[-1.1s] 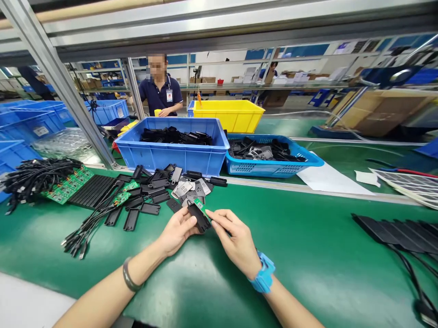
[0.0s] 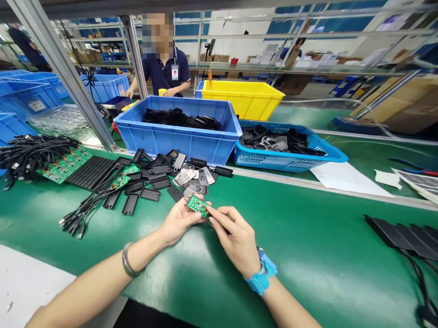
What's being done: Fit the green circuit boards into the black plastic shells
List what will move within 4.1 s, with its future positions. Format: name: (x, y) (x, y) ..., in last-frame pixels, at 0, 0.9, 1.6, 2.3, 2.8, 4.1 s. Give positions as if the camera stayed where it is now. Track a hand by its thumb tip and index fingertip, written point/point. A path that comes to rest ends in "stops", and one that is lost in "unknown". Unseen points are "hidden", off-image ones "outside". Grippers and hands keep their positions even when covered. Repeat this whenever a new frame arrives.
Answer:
green circuit board with cable: (198, 206) (193, 209) (191, 209) (190, 198) (207, 212) hidden
black plastic shell: (196, 209) (193, 211) (191, 211) (190, 200) (205, 214) (210, 212)
black plastic cover: hidden hidden hidden (217, 193) (214, 220) (210, 210)
left hand: (204, 216)/(202, 198) (198, 204)/(196, 202) (196, 206)/(195, 203) (202, 212)/(197, 196) (215, 238)/(214, 222) (216, 244)/(209, 200)
right hand: (213, 219)/(204, 208) (200, 222)/(206, 232) (197, 219)/(204, 233) (219, 195)/(217, 196) (219, 213)/(217, 209) (205, 216)/(213, 190)

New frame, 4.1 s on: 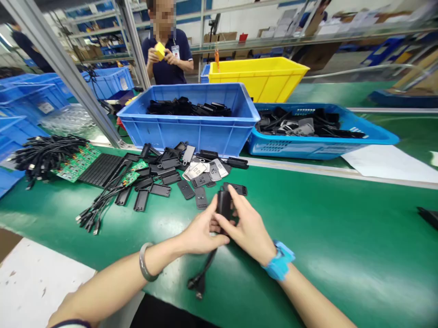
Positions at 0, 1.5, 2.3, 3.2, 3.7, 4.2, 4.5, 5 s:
black plastic shell: (224, 206) (289, 194) stops
black plastic cover: (224, 204) (289, 193) stops
green circuit board with cable: hidden (236, 189) (213, 199) (209, 205) (209, 207) (206, 205) (205, 205) (198, 195)
black plastic shell: hidden hidden (210, 199) (214, 209) (215, 212) (208, 209) (206, 209) (200, 200)
left hand: (233, 241)/(223, 194) (169, 169)/(171, 156) (210, 203)/(210, 187) (213, 198)/(211, 194) (215, 200)/(208, 196) (212, 197)/(204, 192) (210, 198)/(204, 194) (206, 189)/(205, 192)
right hand: (219, 211)/(226, 183) (246, 203)/(236, 183) (234, 213)/(223, 203) (226, 217)/(216, 210) (216, 223)/(227, 239) (215, 218)/(214, 225) (213, 216)/(219, 231) (226, 202)/(223, 195)

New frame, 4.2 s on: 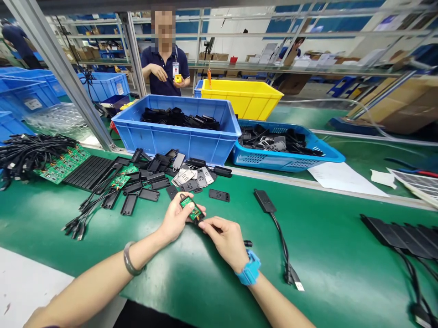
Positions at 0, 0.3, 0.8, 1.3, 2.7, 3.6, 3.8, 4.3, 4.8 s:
green circuit board with cable: (192, 210) (192, 210) (186, 200) (196, 203) hidden hidden hidden hidden hidden
black plastic shell: (192, 211) (192, 211) (186, 202) (196, 205) (215, 203) (255, 202) stops
black plastic cover: (219, 195) (219, 195) (218, 194) (222, 200) (215, 201) (255, 201) stops
green circuit board with cable: hidden hidden hidden hidden hidden (126, 169) (201, 193) (212, 195) (196, 207)
black plastic shell: hidden hidden hidden hidden hidden hidden hidden (176, 182) (189, 205)
left hand: (198, 202)/(191, 198) (196, 203)/(191, 199) (193, 194)/(192, 198) (205, 220)/(201, 201) (213, 240)/(203, 195) (118, 187)/(120, 182) (164, 194)/(168, 183) (178, 190)/(173, 186) (199, 215)/(195, 198)
right hand: (200, 222)/(199, 229) (198, 220)/(203, 234) (211, 207)/(209, 201) (232, 198)/(224, 198) (214, 211)/(216, 192) (205, 220)/(199, 214) (206, 216)/(197, 202) (222, 208)/(220, 206) (213, 213)/(214, 214)

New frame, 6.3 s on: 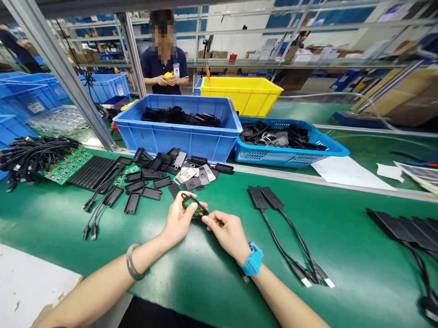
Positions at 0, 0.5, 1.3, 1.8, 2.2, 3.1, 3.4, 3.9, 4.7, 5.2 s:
green circuit board with cable: (194, 207) (175, 192) (202, 205) hidden hidden hidden hidden hidden hidden hidden
black plastic shell: (194, 209) (175, 193) (202, 207) (205, 211) (205, 202) (249, 195) stops
black plastic cover: hidden (190, 184) (210, 208) (206, 209) (205, 200) (249, 194) stops
green circuit board with cable: (131, 169) (131, 169) (131, 169) (131, 169) (131, 169) (131, 169) (149, 151) (201, 196) (196, 193) (192, 197)
left hand: (199, 202)/(194, 199) (182, 188)/(181, 188) (216, 228)/(212, 209) (215, 225)/(214, 203) (216, 228)/(205, 191) (109, 180)/(109, 180) (133, 172)/(129, 173) (165, 178)/(165, 180) (190, 195)/(193, 186) (193, 196)/(193, 187)
right hand: (202, 215)/(207, 228) (197, 190)/(191, 188) (215, 202)/(214, 197) (214, 200)/(207, 203) (205, 211)/(207, 189) (216, 208)/(210, 203) (202, 217)/(196, 207) (235, 202)/(220, 205) (229, 213)/(219, 207) (223, 216)/(209, 207)

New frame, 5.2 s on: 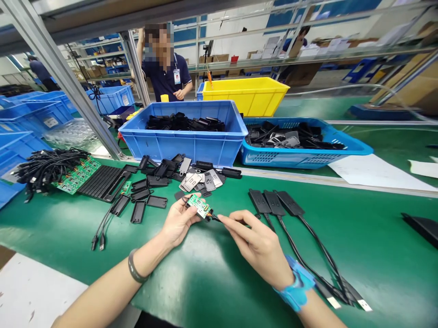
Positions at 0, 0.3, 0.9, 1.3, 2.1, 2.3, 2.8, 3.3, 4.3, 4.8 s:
green circuit board with cable: (198, 205) (199, 206) (198, 210) (201, 216) (198, 214) (198, 213) (180, 198) (196, 201) hidden hidden
black plastic shell: (194, 205) (195, 207) (197, 211) (201, 217) (197, 216) (197, 216) (178, 201) (192, 203) (208, 220) (219, 213)
black plastic cover: hidden hidden hidden hidden hidden hidden hidden (204, 179) (209, 218) (219, 211)
left hand: (198, 205)/(199, 194) (199, 207)/(199, 194) (200, 205)/(200, 198) (205, 211)/(203, 204) (200, 210)/(197, 207) (199, 209)/(196, 206) (185, 196)/(186, 198) (205, 214)/(201, 199) (219, 233)/(219, 214) (222, 248)/(216, 206)
right hand: (231, 226)/(216, 216) (233, 226)/(215, 217) (225, 228)/(209, 220) (211, 231)/(214, 239) (208, 222)/(213, 236) (209, 220)/(212, 232) (199, 201)/(197, 206) (208, 179)/(204, 178) (218, 208)/(214, 212) (216, 218)/(215, 195)

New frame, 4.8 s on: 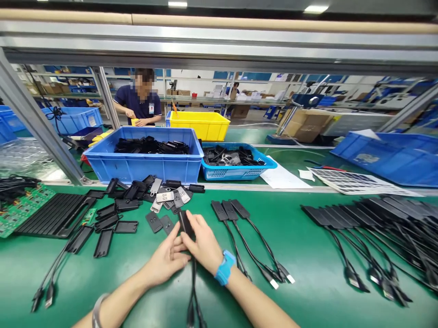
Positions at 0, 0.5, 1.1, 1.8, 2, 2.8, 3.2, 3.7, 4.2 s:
black plastic shell: (186, 226) (210, 206) (213, 210) stops
black plastic cover: (186, 224) (210, 205) (213, 209) stops
green circuit board with cable: (89, 217) (89, 217) (141, 206) (187, 219) (181, 221) (169, 229) stops
black plastic shell: hidden hidden hidden (134, 213) (168, 223) (164, 228) (167, 231) (166, 228) (167, 231)
left hand: (190, 259)/(184, 220) (114, 226)/(125, 212) (115, 242)/(115, 228) (146, 213)/(143, 208) (170, 215)/(176, 216) (174, 232)/(170, 217) (174, 232)/(172, 219) stops
right hand: (185, 232)/(183, 210) (205, 216)/(201, 206) (174, 244)/(165, 234) (185, 233)/(185, 226) (183, 236)/(178, 219) (181, 238)/(176, 230) (180, 239)/(173, 230) stops

